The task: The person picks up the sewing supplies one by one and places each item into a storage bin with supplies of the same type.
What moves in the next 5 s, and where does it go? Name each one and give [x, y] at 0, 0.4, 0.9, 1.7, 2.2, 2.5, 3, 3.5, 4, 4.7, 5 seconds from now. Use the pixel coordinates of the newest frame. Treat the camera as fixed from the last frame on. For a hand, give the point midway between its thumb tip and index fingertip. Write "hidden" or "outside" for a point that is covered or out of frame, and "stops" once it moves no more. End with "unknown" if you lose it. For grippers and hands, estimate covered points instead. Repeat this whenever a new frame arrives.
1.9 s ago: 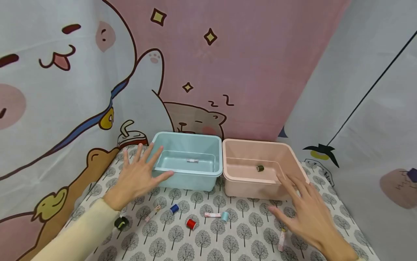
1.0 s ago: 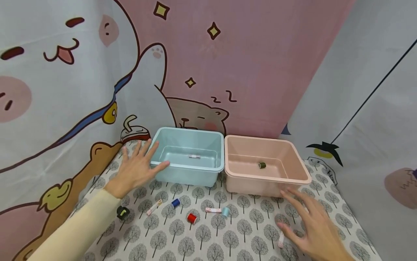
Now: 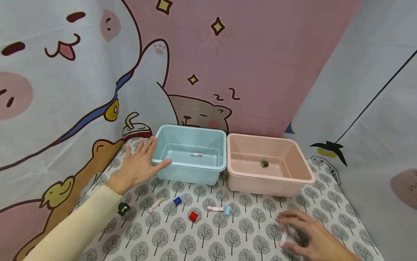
pink and white sewing clip: [284, 237] [284, 237] [282, 237] [279, 231] [278, 221] [276, 212] [271, 192] [266, 174] [259, 161] [247, 145] [241, 140]
right hand: [282, 233] [284, 240] [285, 242] [282, 233] [281, 223] [281, 215] [277, 195] [271, 177] [265, 162] [253, 147] [246, 142]

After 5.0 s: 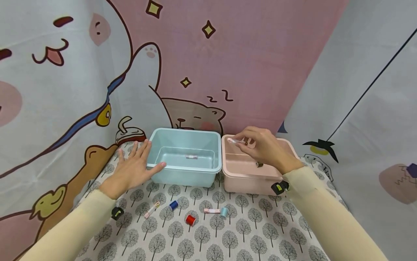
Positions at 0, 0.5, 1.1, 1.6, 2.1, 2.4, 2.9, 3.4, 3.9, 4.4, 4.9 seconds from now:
pink and white sewing clip: [235, 141] [224, 136] [212, 132] [207, 131] [205, 129] [204, 156] stops
right hand: [240, 143] [227, 138] [216, 134] [211, 132] [209, 130] [208, 132] [206, 133] [208, 137] [211, 143] [216, 153] [221, 167]

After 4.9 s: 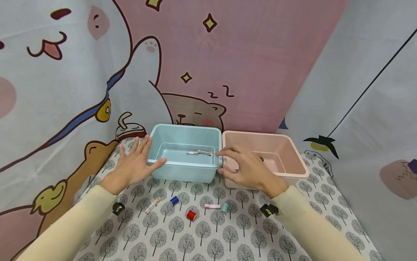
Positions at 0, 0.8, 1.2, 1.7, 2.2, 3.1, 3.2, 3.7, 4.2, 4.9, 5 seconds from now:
light blue thread spool: [225, 207] [225, 207] [225, 207] [225, 207] [225, 207] [224, 207] [224, 207] [226, 206] [229, 200] [233, 191] [233, 189]
right hand: [222, 163] [226, 186] [227, 198] [228, 207] [226, 213] [227, 213] [227, 213] [228, 209] [229, 205] [234, 196] [234, 194]

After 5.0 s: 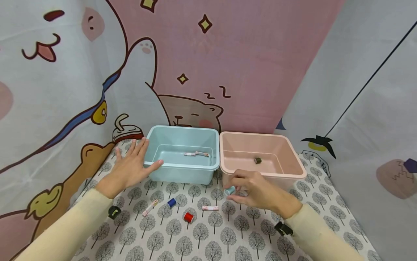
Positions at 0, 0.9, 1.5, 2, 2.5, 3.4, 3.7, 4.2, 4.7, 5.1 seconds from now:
light blue thread spool: [231, 190] [239, 168] [243, 152] [244, 142] [240, 137] [238, 137] [228, 158] stops
right hand: [231, 196] [240, 172] [245, 156] [245, 144] [242, 140] [240, 140] [240, 140] [240, 140] [241, 147] [238, 159]

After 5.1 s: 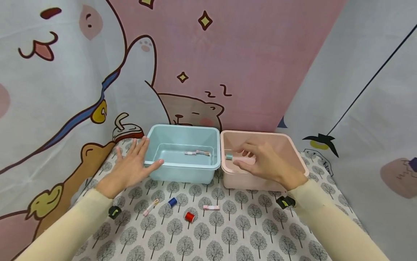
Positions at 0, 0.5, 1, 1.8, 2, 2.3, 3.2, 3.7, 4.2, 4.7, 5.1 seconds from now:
pink and white sewing clip: [211, 207] [211, 207] [211, 207] [211, 207] [211, 207] [211, 207] [210, 207] [210, 207] [210, 205] [209, 201] [209, 194]
right hand: [239, 159] [231, 176] [221, 190] [212, 204] [212, 206] [211, 209] [209, 209] [210, 209] [210, 207] [210, 203] [209, 197]

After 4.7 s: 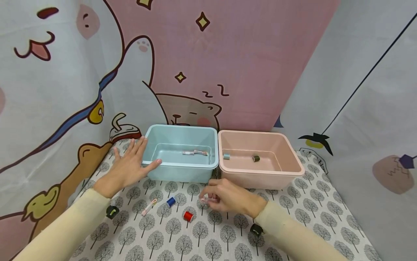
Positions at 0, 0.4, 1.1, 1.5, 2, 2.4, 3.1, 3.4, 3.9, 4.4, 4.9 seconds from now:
pink and white sewing clip: [208, 199] [208, 193] [207, 183] [207, 176] [207, 166] [207, 159] [204, 147] [203, 143] [200, 137] [198, 134] [198, 134]
right hand: [208, 201] [207, 196] [207, 185] [206, 179] [206, 169] [206, 160] [203, 147] [201, 142] [198, 137] [197, 133] [197, 133]

